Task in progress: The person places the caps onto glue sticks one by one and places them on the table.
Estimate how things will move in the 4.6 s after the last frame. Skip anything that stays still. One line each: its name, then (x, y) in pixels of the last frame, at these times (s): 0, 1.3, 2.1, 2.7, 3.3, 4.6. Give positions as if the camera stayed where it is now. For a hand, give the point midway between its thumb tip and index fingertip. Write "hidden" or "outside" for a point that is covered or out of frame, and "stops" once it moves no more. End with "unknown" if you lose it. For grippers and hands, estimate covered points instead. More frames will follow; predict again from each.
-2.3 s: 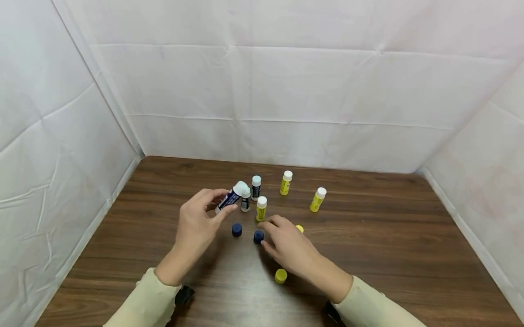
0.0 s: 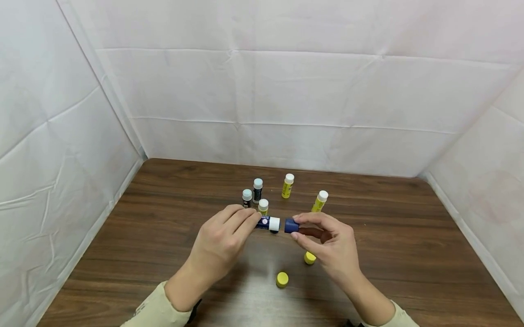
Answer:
blue glue stick: (261, 223) (269, 227) (273, 228) stops
left hand: (258, 213) (267, 219) (270, 222) stops

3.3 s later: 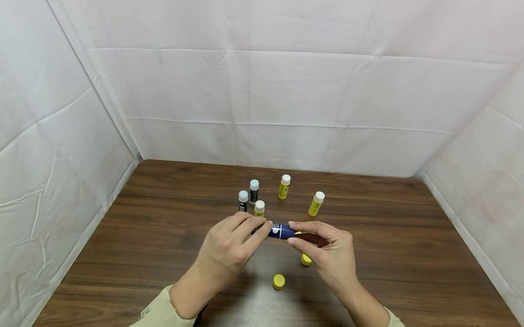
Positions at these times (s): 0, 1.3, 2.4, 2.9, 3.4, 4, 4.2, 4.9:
blue glue stick: (273, 231) (269, 232) (272, 235) (276, 238) (302, 232) (382, 225) (400, 223) (422, 215)
blue glue stick cap: (288, 232) (284, 234) (287, 236) (294, 238) (326, 232) (400, 218) (417, 215) (437, 206)
left hand: (269, 222) (267, 224) (270, 227) (276, 233) (265, 230) (258, 235) stops
right hand: (292, 230) (288, 232) (289, 234) (293, 235) (323, 228) (390, 214) (407, 211) (425, 202)

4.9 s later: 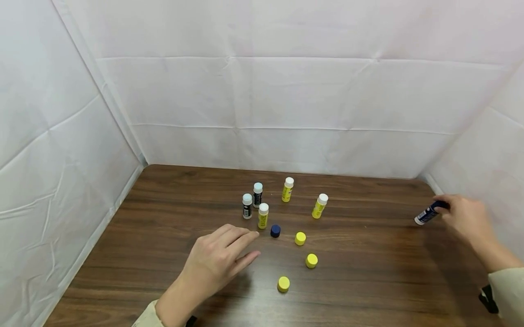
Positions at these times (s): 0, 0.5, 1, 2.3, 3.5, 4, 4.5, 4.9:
blue glue stick: (247, 206) (247, 206) (247, 206) (248, 205) (248, 203) (243, 205) (241, 214) (245, 229)
left hand: (261, 240) (259, 239) (254, 231) (252, 203) (253, 201) (248, 202) (247, 213) (253, 228)
right hand: (429, 202) (427, 200) (430, 202) (345, 241) (315, 278) (302, 264) (294, 248) (284, 235)

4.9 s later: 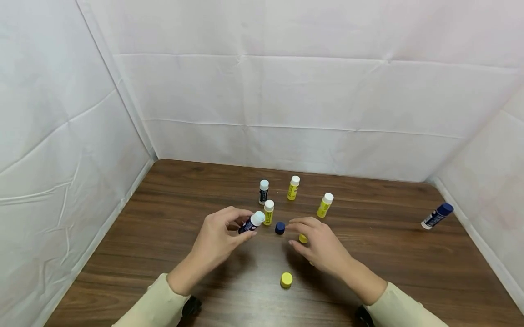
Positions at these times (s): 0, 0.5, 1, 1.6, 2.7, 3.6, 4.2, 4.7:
blue glue stick: (251, 223) (249, 234) (253, 238) (253, 238) (262, 238) (266, 241) stops
blue glue stick cap: (280, 228) (280, 229) (279, 231) (279, 230) (292, 242) (290, 243) stops
left hand: (258, 224) (255, 233) (257, 234) (257, 234) (265, 231) (269, 234) (270, 237) (271, 238)
right hand: (288, 232) (281, 227) (278, 230) (278, 229) (294, 241) (292, 242) stops

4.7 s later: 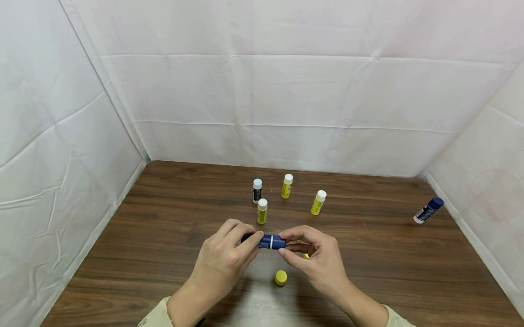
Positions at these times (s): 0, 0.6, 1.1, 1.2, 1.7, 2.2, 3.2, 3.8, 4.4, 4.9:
blue glue stick: (260, 241) (263, 240) (267, 239) (268, 238) (271, 240) (274, 240) (278, 238) (341, 221) (395, 206) (410, 209)
blue glue stick cap: (279, 243) (281, 241) (284, 239) (285, 239) (288, 241) (289, 242) (297, 237) (361, 215) (408, 197) (421, 198)
left hand: (263, 237) (266, 235) (269, 232) (270, 232) (273, 232) (273, 233) (276, 235) (266, 236) (259, 239) (255, 238)
right hand: (282, 241) (284, 240) (288, 238) (289, 238) (291, 239) (292, 239) (300, 234) (358, 212) (400, 194) (413, 196)

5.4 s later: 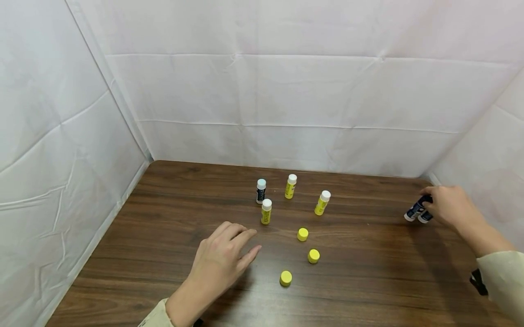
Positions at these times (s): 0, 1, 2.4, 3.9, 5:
blue glue stick: (261, 191) (261, 191) (263, 190) (251, 191) (247, 224)
left hand: (260, 239) (257, 201) (266, 187) (256, 187) (255, 222)
right hand: (418, 196) (373, 223) (304, 279) (298, 263) (242, 227)

